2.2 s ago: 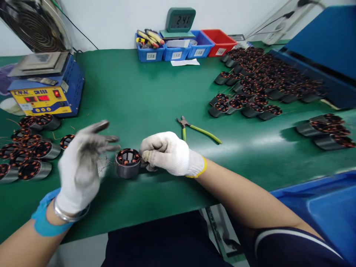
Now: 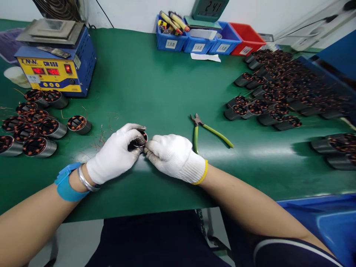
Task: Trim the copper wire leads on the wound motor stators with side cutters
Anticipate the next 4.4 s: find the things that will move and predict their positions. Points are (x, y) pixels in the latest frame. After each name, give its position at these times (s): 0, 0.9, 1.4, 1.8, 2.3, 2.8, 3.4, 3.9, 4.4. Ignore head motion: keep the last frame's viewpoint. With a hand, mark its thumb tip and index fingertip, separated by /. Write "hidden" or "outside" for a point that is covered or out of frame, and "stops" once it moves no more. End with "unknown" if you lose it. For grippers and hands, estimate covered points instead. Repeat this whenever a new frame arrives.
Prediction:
green-handled side cutters: (203, 129) (203, 129) (203, 129) (203, 129) (203, 129) (203, 129) (197, 134) (170, 126) (157, 132)
copper-wound motor stator: (138, 141) (137, 141) (136, 143) (138, 142) (141, 155) (134, 140) (130, 139) (130, 143) (130, 141)
left hand: (140, 146)/(143, 145) (139, 146)/(140, 145) (145, 149)/(143, 135) (146, 145)/(137, 127) (137, 165)/(128, 168) (140, 144)/(133, 130) (141, 140)/(137, 119) (140, 133)/(135, 113) (140, 134)/(136, 110)
right hand: (147, 151)/(151, 150) (143, 149)/(148, 150) (149, 148)/(153, 149) (149, 146)/(147, 149) (155, 151)/(156, 153) (176, 120)/(176, 123) (200, 155)/(204, 129) (175, 139)/(168, 118) (166, 143)/(156, 124)

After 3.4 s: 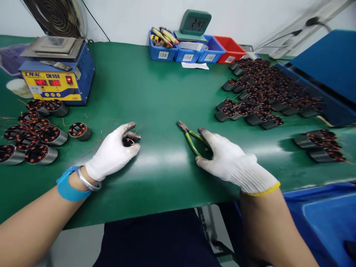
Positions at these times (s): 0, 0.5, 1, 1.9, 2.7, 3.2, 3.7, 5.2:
green-handled side cutters: (192, 136) (166, 129) (154, 135) (154, 125) (157, 127) (160, 125) (164, 122) (162, 129)
copper-wound motor stator: (129, 142) (129, 146) (130, 145) (140, 149) (147, 142) (147, 141) (148, 137) (147, 138)
left hand: (139, 143)/(135, 124) (139, 137)/(133, 118) (138, 137)/(134, 116) (141, 155)/(146, 137) (146, 152)/(137, 146) (137, 140)/(128, 145) (120, 124)/(116, 128) (121, 122)/(119, 123)
right hand: (195, 156)/(198, 131) (171, 141)/(164, 122) (163, 145)/(153, 128) (148, 139)/(149, 134) (147, 147)/(150, 134) (145, 147)/(151, 133) (147, 143)/(152, 129) (146, 136)/(150, 130)

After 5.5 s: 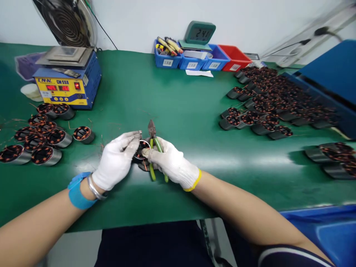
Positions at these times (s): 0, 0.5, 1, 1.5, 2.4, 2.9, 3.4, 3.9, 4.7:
green-handled side cutters: (155, 146) (153, 147) (137, 183) (159, 150) (136, 179) (163, 135) (156, 148) (157, 146) (157, 140)
copper-wound motor stator: (142, 151) (138, 155) (134, 161) (137, 159) (132, 159) stops
left hand: (138, 137)/(140, 135) (144, 153)/(144, 151) (142, 145)/(142, 145) (141, 153)/(140, 130) (131, 140)/(122, 149) (131, 155)/(137, 130) (137, 153)/(141, 130) (134, 154)/(143, 131) (132, 151)/(140, 129)
right hand: (139, 152)/(147, 144) (141, 161)/(149, 152) (144, 182)/(136, 173) (153, 157)/(148, 145) (141, 178)/(129, 170) (156, 147)/(149, 136) (164, 151)/(156, 136) (164, 152)/(157, 137) (159, 143)/(152, 131)

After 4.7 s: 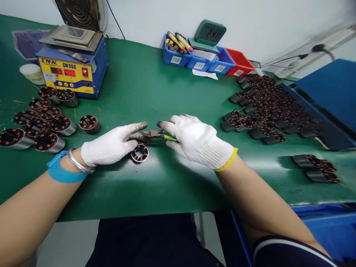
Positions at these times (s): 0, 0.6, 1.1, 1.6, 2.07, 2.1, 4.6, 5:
green-handled side cutters: (164, 136) (163, 140) (157, 135) (153, 133) (159, 129) (161, 130) (204, 128) (204, 128)
copper-wound motor stator: (90, 124) (90, 124) (90, 124) (90, 124) (90, 124) (90, 124) (74, 90) (77, 92)
left hand: (140, 144)/(148, 123) (139, 145)/(148, 123) (139, 144)/(145, 120) (138, 144)/(145, 120) (136, 141)/(141, 113) (134, 136)/(137, 109) (87, 86)/(82, 89) (89, 87)/(84, 89)
right hand: (166, 139)/(160, 126) (166, 144)/(160, 131) (162, 136)/(157, 123) (160, 125)/(152, 124) (164, 135)/(161, 125) (164, 137)/(160, 125) (97, 121)/(102, 102) (101, 172)/(109, 126)

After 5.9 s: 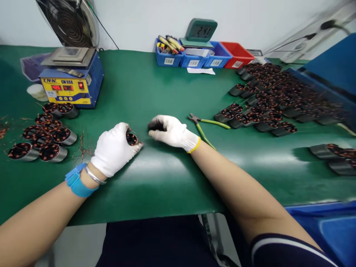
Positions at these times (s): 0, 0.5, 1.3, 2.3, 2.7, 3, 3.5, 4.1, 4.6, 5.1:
left hand: (140, 143)/(127, 128) (137, 143)/(128, 120) (139, 145)/(128, 140) (141, 146)/(129, 143) (139, 159)/(133, 124) (138, 145)/(140, 140) (138, 144)/(137, 140) (137, 145)/(138, 142) (137, 146)/(138, 142) (127, 126)/(128, 134)
right hand: (148, 131)/(148, 126) (137, 138)/(145, 145) (151, 135)/(155, 139) (143, 138)/(147, 141) (138, 150)/(136, 130) (141, 144)/(141, 147) (147, 135)/(148, 128) (144, 130)/(151, 140) (136, 146)/(142, 148) (139, 141)/(139, 141)

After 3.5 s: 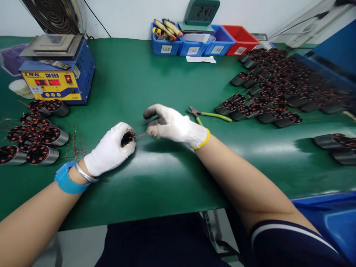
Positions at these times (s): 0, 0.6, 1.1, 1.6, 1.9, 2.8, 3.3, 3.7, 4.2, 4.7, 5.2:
green-handled side cutters: (203, 116) (203, 116) (203, 116) (203, 116) (203, 116) (203, 116) (203, 116) (203, 116) (203, 116) (187, 120) (174, 123)
copper-wound motor stator: (128, 138) (129, 141) (131, 141) (125, 137) (125, 127) (126, 144) (126, 141) (126, 138) (124, 137) (119, 134) (116, 146)
left hand: (134, 141)/(133, 137) (133, 142)/(134, 139) (133, 144)/(134, 139) (119, 123)/(123, 131) (123, 141)/(124, 120) (107, 126)/(110, 142) (110, 114)/(119, 125) (131, 144)/(129, 125) (132, 143)/(128, 129) (126, 142)/(128, 136) (125, 132)/(125, 133)
right hand: (143, 132)/(144, 124) (139, 126)/(147, 137) (131, 143)/(138, 146) (134, 138)/(134, 139) (137, 136)/(138, 136) (140, 137)/(141, 136) (141, 136)/(141, 136) (140, 134)/(140, 134) (149, 133)/(146, 134) unknown

